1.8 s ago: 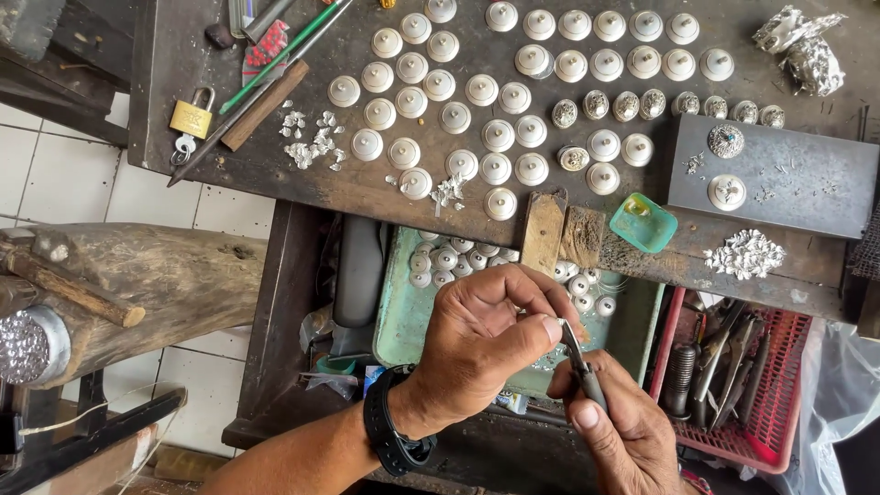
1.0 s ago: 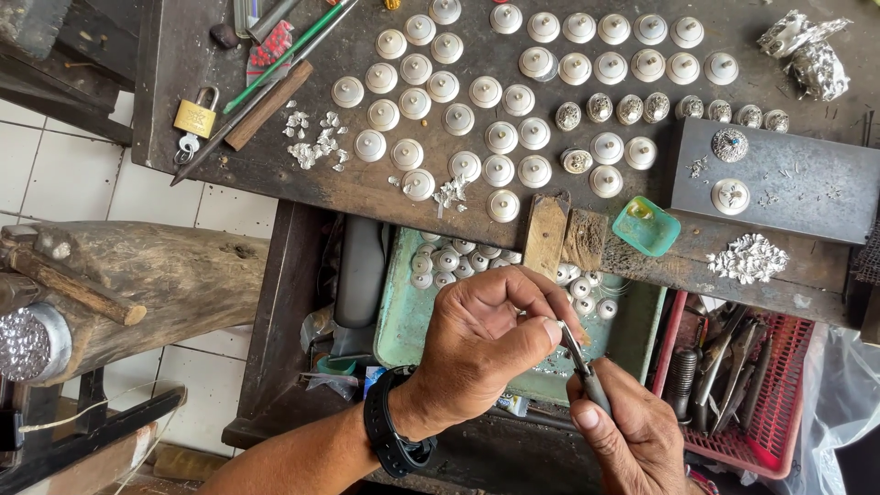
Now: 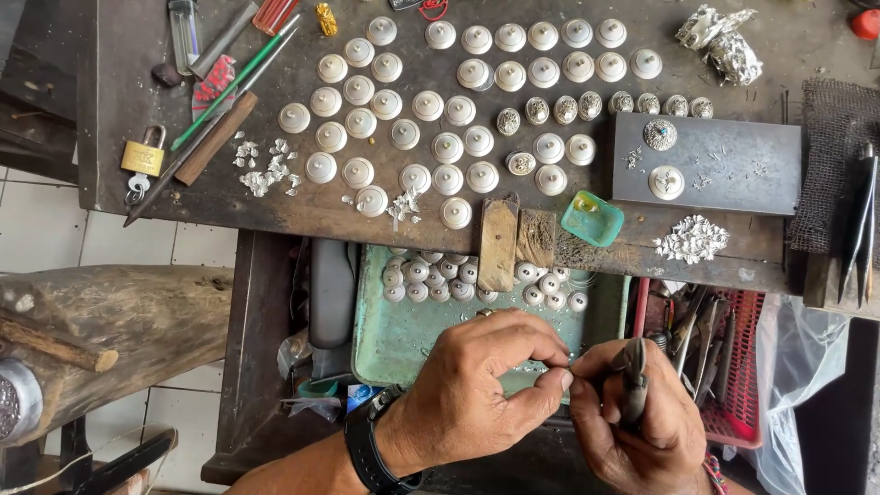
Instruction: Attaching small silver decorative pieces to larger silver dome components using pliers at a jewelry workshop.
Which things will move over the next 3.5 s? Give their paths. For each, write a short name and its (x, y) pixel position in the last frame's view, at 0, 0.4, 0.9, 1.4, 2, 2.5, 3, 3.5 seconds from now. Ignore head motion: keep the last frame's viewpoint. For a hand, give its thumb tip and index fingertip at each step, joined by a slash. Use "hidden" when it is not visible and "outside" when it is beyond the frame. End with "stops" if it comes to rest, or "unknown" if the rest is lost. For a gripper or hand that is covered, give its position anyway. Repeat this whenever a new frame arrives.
dark metal cutting pliers: (634, 371) (641, 379) (546, 366) (544, 364) (547, 365) (666, 388) (664, 377) (643, 388)
small silver decorative piece: (569, 371) (558, 369) (507, 322) (506, 320) (508, 320) (560, 368) (575, 373) (579, 369)
left hand: (560, 368)/(559, 365) (545, 368)/(544, 377) (501, 322)/(495, 333) (501, 319)/(497, 330) (505, 320)/(498, 330) (552, 360)/(555, 371) (569, 367)/(570, 375) (574, 363)/(581, 369)
right hand: (576, 376)/(608, 407) (565, 372)/(608, 423) (547, 404)/(523, 402) (542, 403)/(525, 407) (542, 401)/(533, 392) (580, 385)/(622, 421) (584, 379)/(633, 413) (589, 377)/(634, 408)

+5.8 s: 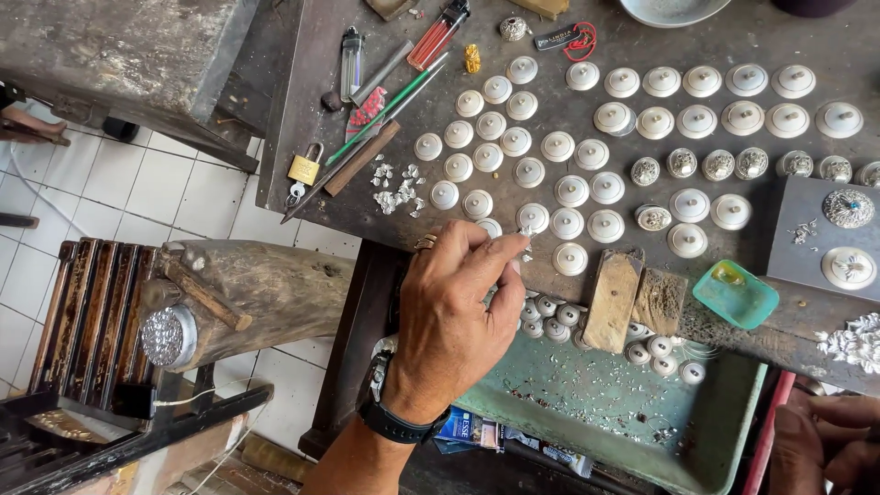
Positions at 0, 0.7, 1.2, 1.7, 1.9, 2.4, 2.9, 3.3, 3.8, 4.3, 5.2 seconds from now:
dark metal cutting pliers: hidden outside (835, 474) outside outside outside (756, 491) (654, 448) (649, 447) (648, 444) (729, 461)
small silver decorative piece: hidden hidden hidden hidden hidden hidden (670, 456) (618, 400) (612, 398) (614, 399) (646, 440)
left hand: (505, 266)/(527, 241) (519, 277)/(537, 259) (540, 307)/(529, 316) (671, 470)/(679, 463) (681, 478)/(690, 476) (673, 466)/(676, 464) (661, 449)/(667, 446) (612, 401)/(605, 404) (608, 396)/(596, 402) (610, 398)/(596, 402) (632, 451)/(625, 457)

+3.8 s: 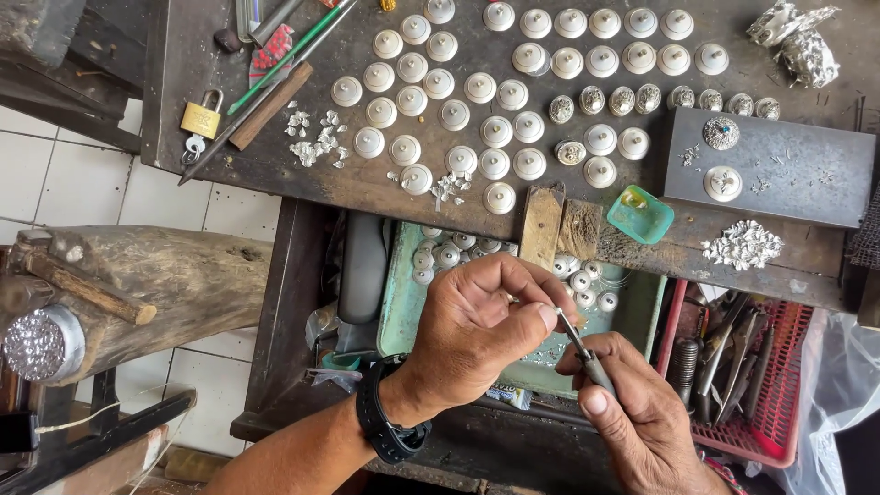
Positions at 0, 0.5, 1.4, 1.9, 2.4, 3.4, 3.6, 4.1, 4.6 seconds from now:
dark metal cutting pliers: (588, 357) (587, 356) (654, 356) (661, 383) (670, 397) (587, 358) (590, 357) (604, 359) (687, 404)
small silver decorative piece: (557, 311) (559, 311) (587, 348) (601, 366) (609, 364) (557, 310) (557, 312) (562, 314) (616, 373)
left hand: (553, 310)/(543, 317) (555, 311)/(543, 316) (576, 359)/(571, 364) (587, 363)/(588, 370) (602, 357)/(602, 364) (553, 310)/(546, 314) (551, 311)/(543, 315) (558, 312)/(550, 317) (611, 371)/(607, 373)
right hand: (590, 392)/(559, 383) (589, 389)/(563, 379) (616, 376)/(621, 378) (611, 377)/(653, 395) (610, 383)/(666, 404) (591, 390)/(564, 387) (590, 387)/(576, 393) (601, 389)/(603, 393) (624, 386)/(676, 396)

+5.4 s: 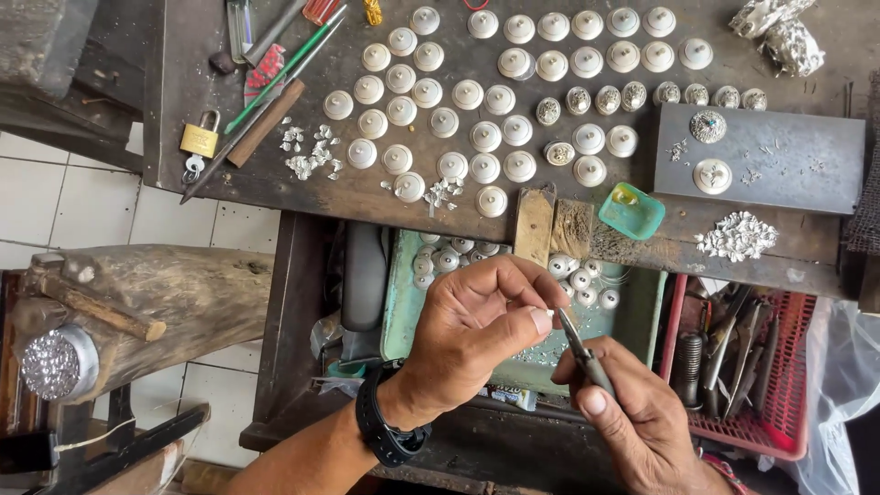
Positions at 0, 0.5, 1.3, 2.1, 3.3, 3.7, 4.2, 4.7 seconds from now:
dark metal cutting pliers: (584, 357) (581, 358) (580, 359) (681, 387) (584, 359) (583, 358) (675, 372) (676, 399)
small silver decorative piece: (550, 313) (550, 313) (550, 314) (613, 366) (554, 312) (551, 314) (580, 349) (609, 370)
left hand: (548, 319)/(539, 323) (548, 317)/(537, 324) (549, 319)/(538, 326) (607, 365)/(604, 365) (551, 314)/(546, 320) (549, 316)/(543, 321) (578, 346)/(573, 356) (604, 368)/(605, 371)
right hand: (588, 393)/(560, 392) (584, 392)/(557, 385) (583, 394)/(571, 394) (621, 377)/(654, 380) (587, 393)/(562, 391) (586, 393)/(571, 396) (615, 381)/(644, 404) (622, 380)/(663, 404)

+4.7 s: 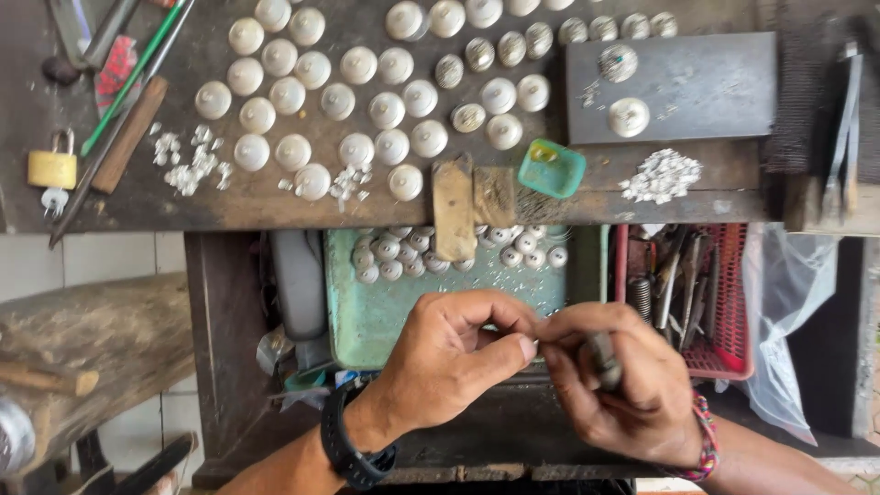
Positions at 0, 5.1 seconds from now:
left hand: (531, 341)/(534, 343) (313, 192)/(329, 194)
right hand: (550, 350)/(592, 368) (629, 240)/(642, 248)

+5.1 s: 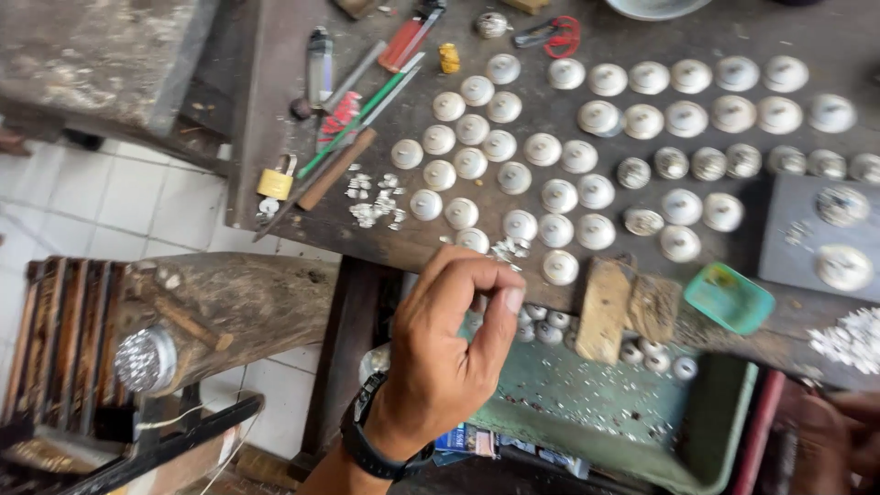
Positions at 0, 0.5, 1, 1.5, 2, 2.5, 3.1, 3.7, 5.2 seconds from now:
dark metal cutting pliers: hidden outside outside (761, 458) (722, 463) (635, 460) (635, 458) (636, 453) outside
small silver decorative piece: hidden (675, 480) (684, 476) (686, 476) (653, 456) (606, 419) (607, 418) (609, 415) (667, 476)
left hand: (512, 293)/(519, 292) (668, 462)/(673, 466) (673, 467)/(672, 469) (680, 475)/(682, 472) (642, 452)/(637, 464) (599, 422)/(596, 430) (603, 419)/(594, 429) (604, 417)/(597, 428) (648, 467)/(653, 477)
right hand: (805, 401)/(821, 416) outside (694, 487)/outside (699, 479)/outside outside outside/(606, 479) outside/(610, 481) outside/(624, 494) outside

